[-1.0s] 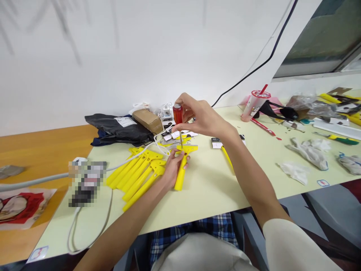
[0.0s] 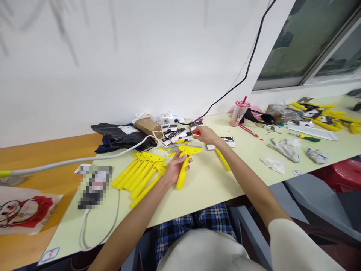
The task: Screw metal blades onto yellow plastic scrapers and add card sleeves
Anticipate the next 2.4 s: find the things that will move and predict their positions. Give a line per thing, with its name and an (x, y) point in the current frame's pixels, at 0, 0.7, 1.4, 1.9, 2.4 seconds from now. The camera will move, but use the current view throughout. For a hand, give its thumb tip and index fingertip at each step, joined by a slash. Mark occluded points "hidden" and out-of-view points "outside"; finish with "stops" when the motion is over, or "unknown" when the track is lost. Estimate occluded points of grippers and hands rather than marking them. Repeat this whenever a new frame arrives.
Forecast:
red-handled screwdriver: (196, 133) (187, 126) (191, 126) (186, 121) (189, 115)
yellow plastic scraper: (184, 166) (179, 155) (155, 108) (161, 111) (175, 119)
black and white card sleeve: hidden (178, 128) (176, 135) (173, 130) (172, 121)
left hand: (187, 157)/(184, 152) (181, 147)/(176, 145) (151, 98)/(133, 92) (158, 101)/(143, 99) (171, 105)/(163, 107)
right hand: (193, 136)/(195, 133) (186, 132)/(185, 128) (193, 132)/(194, 132) (186, 128)/(191, 126) (187, 118)/(191, 120)

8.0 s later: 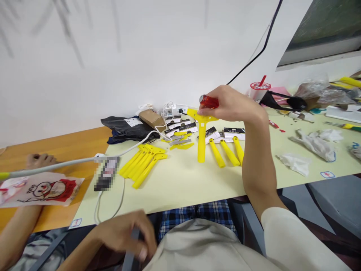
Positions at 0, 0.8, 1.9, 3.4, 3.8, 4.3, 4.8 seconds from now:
red-handled screwdriver: (209, 102) (181, 137) (181, 126) (175, 127) (175, 130) (177, 133) (182, 135)
yellow plastic scraper: (202, 134) (172, 156) (174, 161) (179, 155) (180, 156) (181, 157) (176, 155)
yellow plastic clamp plate: (202, 115) (169, 142) (179, 136) (172, 138) (173, 141) (174, 143) (178, 134)
left hand: outside/(159, 264) (169, 145)/(169, 146) (172, 146)/(175, 143) (172, 143)/(170, 141) (173, 143)/(173, 143) (175, 144)/(175, 142) (170, 144)/(168, 145)
right hand: (200, 114)/(212, 112) (186, 148)/(186, 141) (186, 134)/(188, 129) (176, 136)/(175, 132) (177, 137)/(180, 134) (182, 139)/(182, 137) (186, 142)/(185, 138)

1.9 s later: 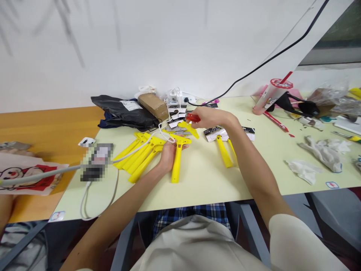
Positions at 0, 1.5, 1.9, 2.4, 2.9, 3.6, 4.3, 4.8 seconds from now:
red-handled screwdriver: (192, 117) (184, 117) (184, 122) (185, 125) (188, 128) (191, 113) (189, 118) (186, 121)
yellow plastic scraper: (178, 157) (184, 149) (186, 151) (187, 152) (181, 150) (182, 152) (183, 154) (184, 155)
yellow plastic clamp plate: (189, 129) (180, 131) (180, 134) (181, 136) (183, 126) (183, 125) hidden hidden
metal scraper blade: hidden hidden hidden hidden hidden (181, 117) (181, 124) (177, 131)
left hand: (178, 139)/(180, 136) (178, 135)/(176, 133) (179, 136)/(178, 135) (182, 137)/(181, 135) (175, 136)/(172, 138) (179, 137)/(176, 139) (181, 138)/(179, 139) (182, 139)/(179, 140)
right hand: (196, 127)/(199, 122) (185, 128)/(183, 124) (185, 130)/(190, 127) (190, 133)/(191, 130) (192, 136)/(190, 131) (190, 121)/(196, 119) (190, 127)/(197, 122) (187, 132)/(193, 128)

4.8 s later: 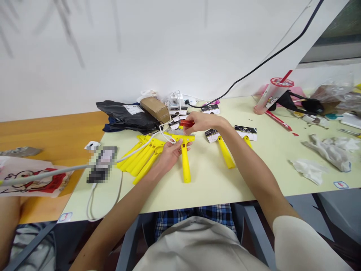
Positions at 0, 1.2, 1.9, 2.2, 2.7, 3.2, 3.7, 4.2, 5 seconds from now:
red-handled screwdriver: (187, 123) (188, 127) (192, 127) (189, 132) (189, 122) (175, 131) (178, 127) (179, 128) (185, 125)
yellow plastic clamp plate: hidden hidden (185, 127) (183, 128) (184, 127) (183, 131) (181, 137) (183, 138) (187, 137)
left hand: (183, 141)/(180, 142) (186, 143)/(184, 142) (178, 137)/(173, 141) (177, 136)/(172, 139) (180, 138)/(174, 140) (182, 139)/(180, 138) (184, 140)/(182, 138) (185, 141)/(183, 139) (192, 147)/(179, 132)
right hand: (188, 133)/(193, 130) (190, 137)/(188, 136) (197, 134)/(194, 130) (193, 142)/(192, 138) (193, 129)/(196, 127) (178, 139)/(180, 136) (177, 137)/(179, 136) (178, 138)/(182, 136) (185, 134)/(192, 129)

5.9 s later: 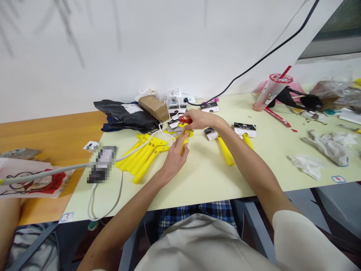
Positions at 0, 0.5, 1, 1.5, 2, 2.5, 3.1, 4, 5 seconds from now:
red-handled screwdriver: (185, 120) (188, 119) (190, 120) (192, 122) (194, 118) (191, 124) (187, 128) stops
yellow plastic scraper: (183, 148) (180, 150) (181, 153) (181, 154) (174, 145) stops
yellow plastic clamp plate: (186, 132) (189, 133) (191, 135) (192, 138) (178, 127) stops
metal scraper blade: hidden (190, 129) (192, 131) (193, 134) (178, 122) stops
left hand: (192, 147)/(191, 135) (185, 140)/(180, 136) (187, 141)/(183, 138) (186, 144)/(183, 141) (176, 137)/(170, 132) stops
right hand: (186, 129)/(191, 125) (186, 129)/(196, 124) (188, 130)/(198, 123) (191, 133)/(201, 124) (199, 125)/(197, 122) (194, 132)/(192, 128) (183, 135)/(182, 131) stops

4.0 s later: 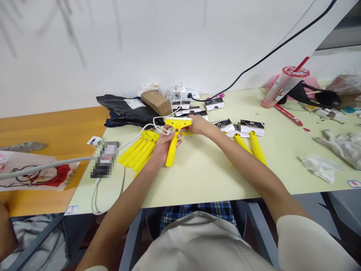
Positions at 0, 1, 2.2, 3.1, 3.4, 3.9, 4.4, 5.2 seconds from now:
red-handled screwdriver: (190, 126) (190, 127) (194, 107) (184, 121) (184, 120) (188, 116) (194, 122) (195, 123)
yellow plastic scraper: (173, 142) (174, 142) (178, 146) (178, 148) (180, 149) (179, 147) (174, 143) (174, 143)
yellow plastic clamp plate: (178, 123) (179, 124) (188, 128) (188, 131) (190, 132) (189, 130) (179, 125) (179, 125)
metal scraper blade: (179, 118) (180, 119) (189, 124) hidden hidden (190, 126) (179, 120) (180, 121)
left hand: (176, 132)/(171, 128) (178, 133)/(173, 128) (184, 136)/(180, 132) (184, 138)/(180, 132) (186, 138)/(182, 133) (187, 138)/(182, 132) (177, 137)/(170, 129) (177, 137)/(172, 129)
right hand: (185, 131)/(186, 126) (187, 131)/(185, 127) (188, 111)/(196, 112) (184, 128)/(190, 125) (186, 129)/(189, 125) (187, 123)/(192, 122) (196, 129)/(195, 126) (198, 129)/(196, 127)

